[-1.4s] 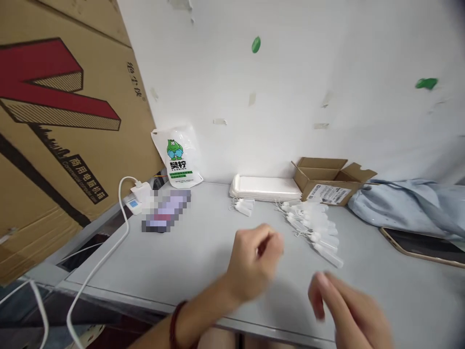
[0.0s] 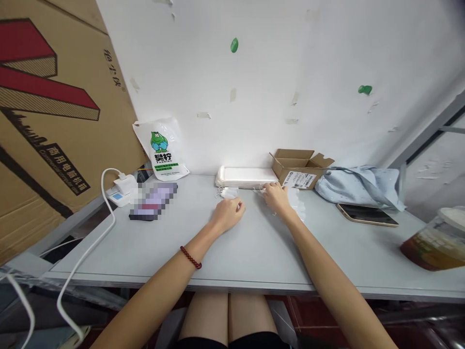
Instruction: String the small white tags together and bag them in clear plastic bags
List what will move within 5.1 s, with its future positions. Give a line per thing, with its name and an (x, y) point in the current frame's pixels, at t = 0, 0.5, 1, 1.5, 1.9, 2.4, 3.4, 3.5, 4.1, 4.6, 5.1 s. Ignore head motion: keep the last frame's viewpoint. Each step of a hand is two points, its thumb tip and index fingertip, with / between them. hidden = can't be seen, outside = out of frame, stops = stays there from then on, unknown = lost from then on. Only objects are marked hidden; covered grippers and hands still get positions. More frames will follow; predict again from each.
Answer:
small white tag with string: (269, 192) (254, 196) (251, 192) (252, 199) (247, 201) (247, 203) (248, 202) (249, 202) (246, 203) (244, 207) (243, 203)
left hand: (242, 205)/(242, 212) (236, 195)/(236, 185) (238, 191)/(240, 194) (245, 198)/(243, 201) (246, 199)/(245, 205) (247, 199)/(246, 204) (247, 200)/(246, 204) (246, 199)/(246, 204) (246, 201)/(246, 205) (247, 207)/(241, 215) (246, 203)/(242, 207)
right hand: (268, 192)/(264, 189) (257, 189)/(254, 187) (252, 189)/(252, 196) (251, 194)/(252, 202) (250, 198)/(251, 207) (249, 200)/(253, 209) (250, 199)/(252, 208) (251, 199)/(252, 207) (250, 200)/(252, 209) (247, 206)/(251, 213) (244, 203)/(247, 209)

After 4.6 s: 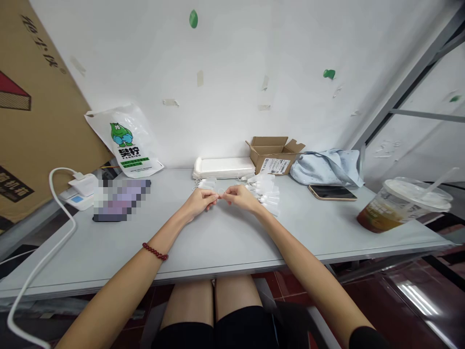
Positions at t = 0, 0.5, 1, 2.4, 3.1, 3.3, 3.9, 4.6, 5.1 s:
small white tag with string: (220, 197) (219, 193) (222, 194) (217, 191) (205, 193) (213, 197) (208, 192) hidden hidden
small white tag with string: hidden hidden hidden hidden hidden hidden (247, 176) (225, 186) (226, 185)
left hand: (221, 196)/(217, 204) (220, 192)/(218, 197) (219, 190)/(217, 195) (209, 187)/(205, 193) (193, 190)/(194, 192) (204, 193)/(205, 186) (203, 195)/(205, 193) (207, 195)/(210, 187) (210, 190)/(212, 193)
right hand: (222, 195)/(227, 202) (219, 193)/(224, 198) (228, 191)/(226, 196) (240, 176)/(240, 181) (257, 181)/(253, 176) (260, 181)/(253, 174) (252, 174)/(250, 171) (228, 181)/(231, 185) (229, 181)/(232, 185)

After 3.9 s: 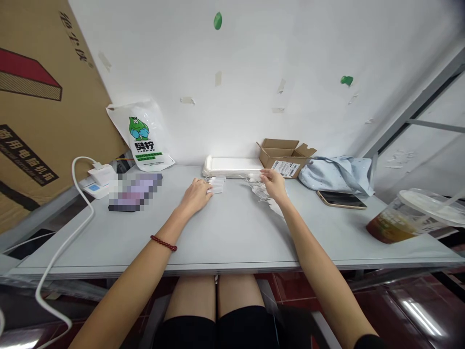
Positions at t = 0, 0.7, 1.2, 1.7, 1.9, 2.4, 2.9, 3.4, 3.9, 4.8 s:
small white tag with string: (256, 176) (234, 185) stops
left hand: (212, 192)/(214, 190) (216, 192)/(219, 185) (219, 188)/(221, 191) (219, 189)/(223, 189) stops
right hand: (261, 175)/(259, 172) (238, 181)/(240, 185) stops

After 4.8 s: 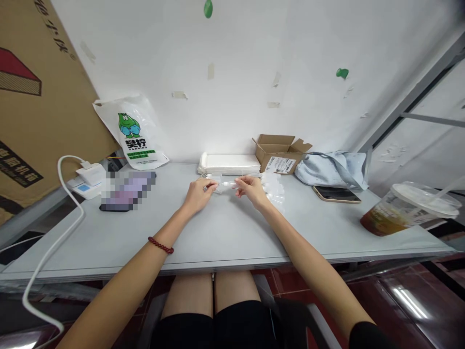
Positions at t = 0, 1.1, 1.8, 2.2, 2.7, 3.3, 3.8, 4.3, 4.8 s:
small white tag with string: (230, 183) (229, 183) (229, 189) (228, 185) (228, 184) (229, 183) (215, 190) stops
left hand: (216, 184)/(220, 186) (216, 185)/(220, 185) (219, 191)/(223, 193) (220, 185)/(220, 191) (220, 184)/(218, 188) (217, 181)/(215, 187) (206, 191)/(202, 195) (205, 190)/(202, 194) (204, 188)/(204, 189)
right hand: (233, 176)/(236, 182) (234, 177)/(236, 182) (232, 180)/(236, 187) (232, 177)/(234, 184) (232, 175)/(235, 182) (232, 175)/(237, 183) (220, 196)/(224, 191) (221, 192)/(223, 188) (219, 194)/(218, 185)

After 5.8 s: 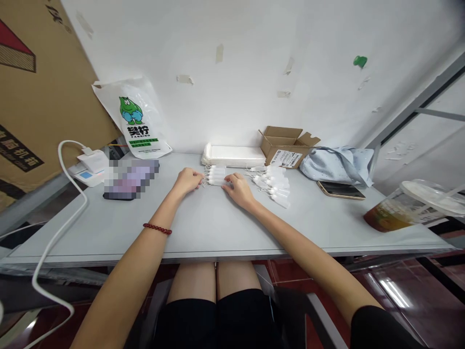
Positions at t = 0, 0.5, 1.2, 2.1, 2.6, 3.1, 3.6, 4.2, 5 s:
small white tag with string: hidden hidden (252, 162) (234, 169) (233, 170) (232, 173) (232, 174) (229, 177) (234, 172)
left hand: (204, 176)/(204, 179) (202, 176)/(203, 177) (202, 172)/(205, 173) (225, 176)/(222, 180) (226, 179)/(223, 181) (225, 175)/(221, 179) (225, 175)/(221, 180) (224, 178)/(221, 180) (219, 173)/(217, 176)
right hand: (223, 186)/(223, 181) (237, 174)/(240, 169) (256, 165)/(252, 162) (239, 166)/(236, 173) (238, 167)/(236, 173) (237, 168)/(236, 177) (236, 168)/(236, 178) (233, 171)/(232, 179) (237, 169)/(236, 179)

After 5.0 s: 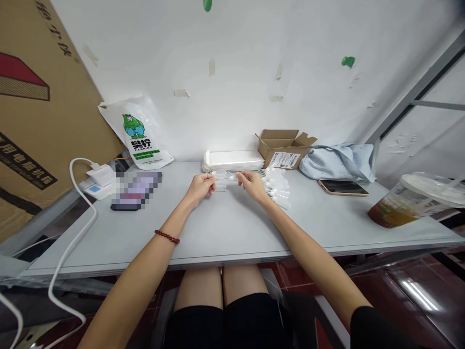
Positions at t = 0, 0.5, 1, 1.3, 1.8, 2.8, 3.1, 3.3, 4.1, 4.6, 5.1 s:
small white tag with string: (233, 177) (227, 181) (212, 168) (218, 172) (218, 172) (221, 171) hidden hidden hidden hidden hidden
small white tag with string: hidden hidden hidden hidden hidden (252, 179) (240, 178) (236, 180) stops
left hand: (219, 179)/(217, 182) (224, 181)/(222, 185) (205, 171)/(204, 174) (206, 172)/(207, 174) (207, 175)/(208, 174) (216, 175)/(219, 173) (224, 174)/(224, 170) (224, 171)/(225, 172) (228, 176)/(226, 176) (226, 176)/(225, 174) (226, 175)/(224, 172)
right hand: (236, 174)/(236, 184) (233, 176)/(233, 185) (244, 172)/(244, 170) (260, 175)/(256, 176) (263, 181)/(259, 182) (251, 182)/(249, 182) (240, 180)/(237, 180) (237, 182)/(232, 184) stops

